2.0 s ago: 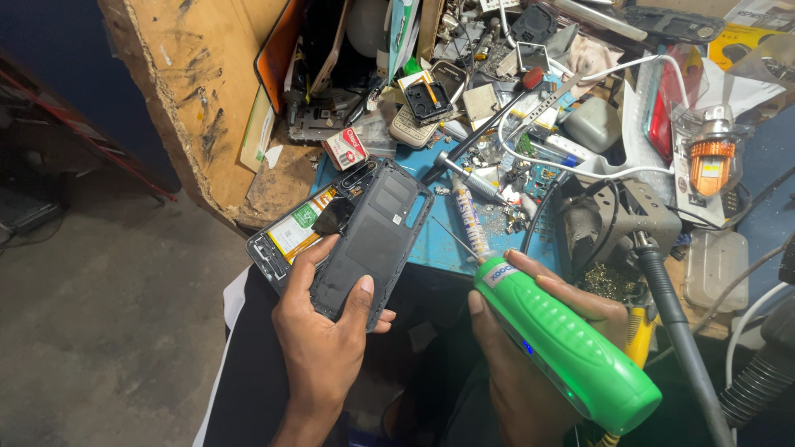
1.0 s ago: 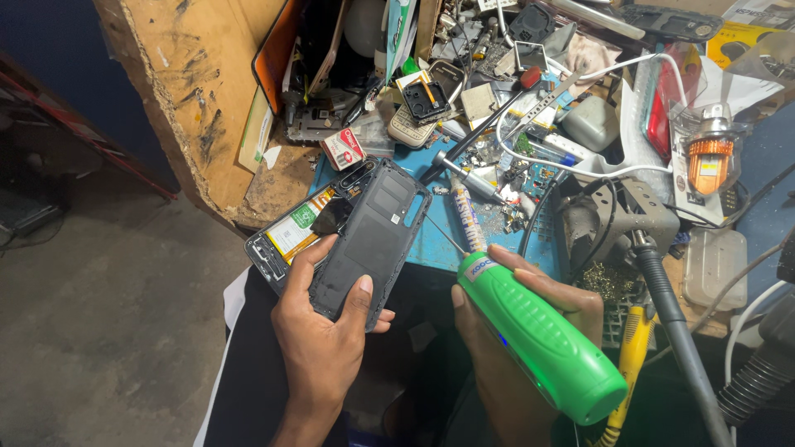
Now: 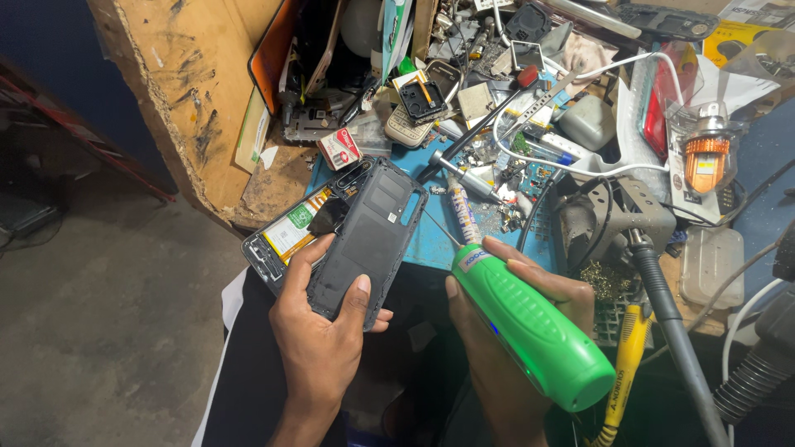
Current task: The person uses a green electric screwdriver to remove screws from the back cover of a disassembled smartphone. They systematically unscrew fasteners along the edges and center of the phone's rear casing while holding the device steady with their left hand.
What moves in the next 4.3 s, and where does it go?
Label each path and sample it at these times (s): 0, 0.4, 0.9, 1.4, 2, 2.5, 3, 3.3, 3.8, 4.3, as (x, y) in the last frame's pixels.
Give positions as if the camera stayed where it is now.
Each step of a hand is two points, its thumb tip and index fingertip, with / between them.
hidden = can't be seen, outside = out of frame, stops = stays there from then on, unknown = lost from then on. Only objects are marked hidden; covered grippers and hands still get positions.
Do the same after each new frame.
green electric screwdriver: (529, 324) (524, 322) (533, 323) (532, 328) (528, 322) (524, 319) (515, 317) (508, 318) (508, 319) (522, 314)
right hand: (454, 281)/(511, 266) (453, 275)/(500, 263) (458, 274)/(521, 261) (457, 280)/(519, 269) (455, 276)/(507, 263) (451, 275)/(499, 260) (447, 272)/(486, 259) (441, 273)/(478, 259) (440, 271)/(471, 261) (449, 264)/(510, 252)

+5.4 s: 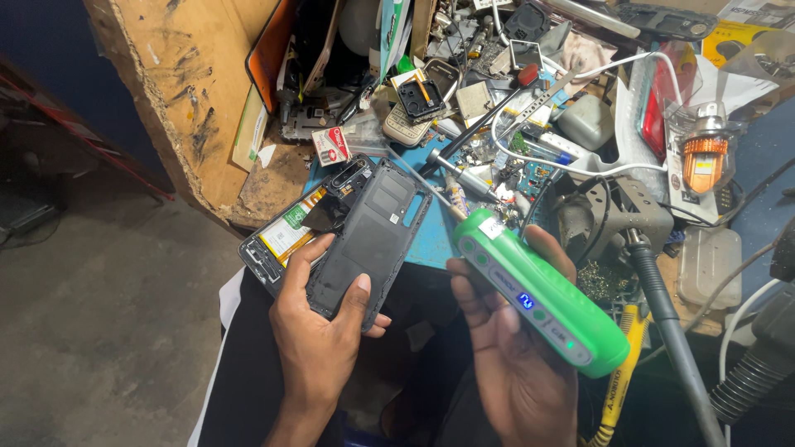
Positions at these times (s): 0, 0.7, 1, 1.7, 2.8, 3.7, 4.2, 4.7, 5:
green electric screwdriver: (537, 291) (468, 278) (477, 292) (463, 325) (456, 343) (436, 388) (414, 407) stops
left hand: (365, 276)/(337, 238) (364, 277)/(337, 237) (365, 277)/(338, 238) (369, 274)/(342, 236) (367, 273)/(341, 245) (363, 270)/(340, 242) (356, 265)/(360, 251) (372, 263)/(368, 263) (362, 255)/(358, 259)
right hand: (510, 313)/(532, 234) (557, 355)/(492, 228) (513, 323)/(466, 240) (495, 285)/(450, 277) (483, 288)/(428, 273) (453, 328)/(411, 334) (416, 367)/(405, 350) (379, 393)/(406, 351) (377, 402)/(407, 352)

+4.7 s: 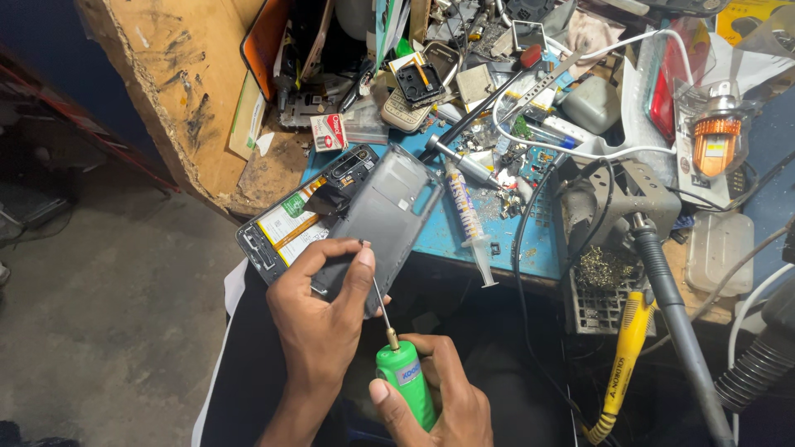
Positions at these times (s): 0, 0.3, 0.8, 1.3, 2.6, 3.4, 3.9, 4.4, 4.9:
green electric screwdriver: (407, 392) (407, 396) (406, 402) (421, 408) (452, 326) (447, 388) (436, 392) (433, 401) (426, 402)
dark gray phone back cover: (379, 226) (380, 232) (382, 236) (380, 229) (391, 240) (369, 211) (369, 209) (369, 200) (368, 202)
left hand: (369, 252)/(365, 252) (358, 244)/(355, 248) (363, 243)/(365, 251) (344, 230)/(356, 249) (320, 272)/(343, 263) (350, 264)/(334, 243) (373, 263)/(340, 228) (371, 254)/(338, 223) (373, 253)/(339, 225)
right hand: (378, 382)/(406, 340) (376, 391)/(407, 342) (383, 393)/(400, 358) (412, 397)/(404, 365) (429, 289)/(414, 253) (445, 346)/(424, 297) (432, 354)/(421, 311) (428, 365)/(426, 331) (422, 366)/(423, 335)

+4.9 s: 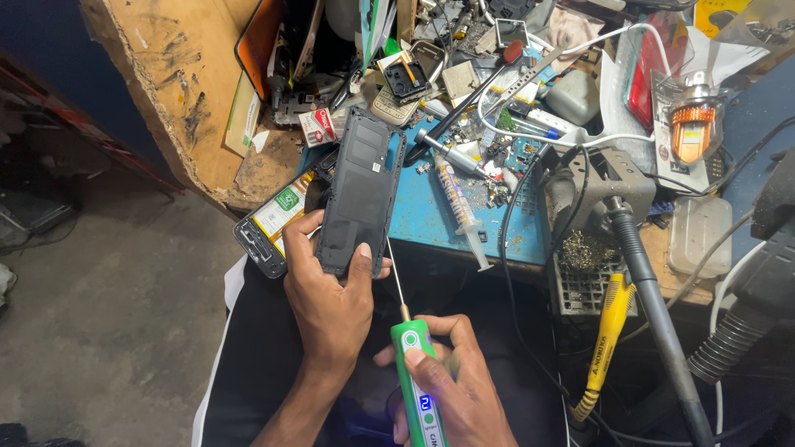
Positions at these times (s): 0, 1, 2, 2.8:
green electric screwdriver: (419, 386) (414, 380) (410, 372) (409, 362)
right hand: (413, 351)/(416, 324) (410, 344)/(418, 324) (409, 331)/(415, 314) (408, 316)/(417, 309)

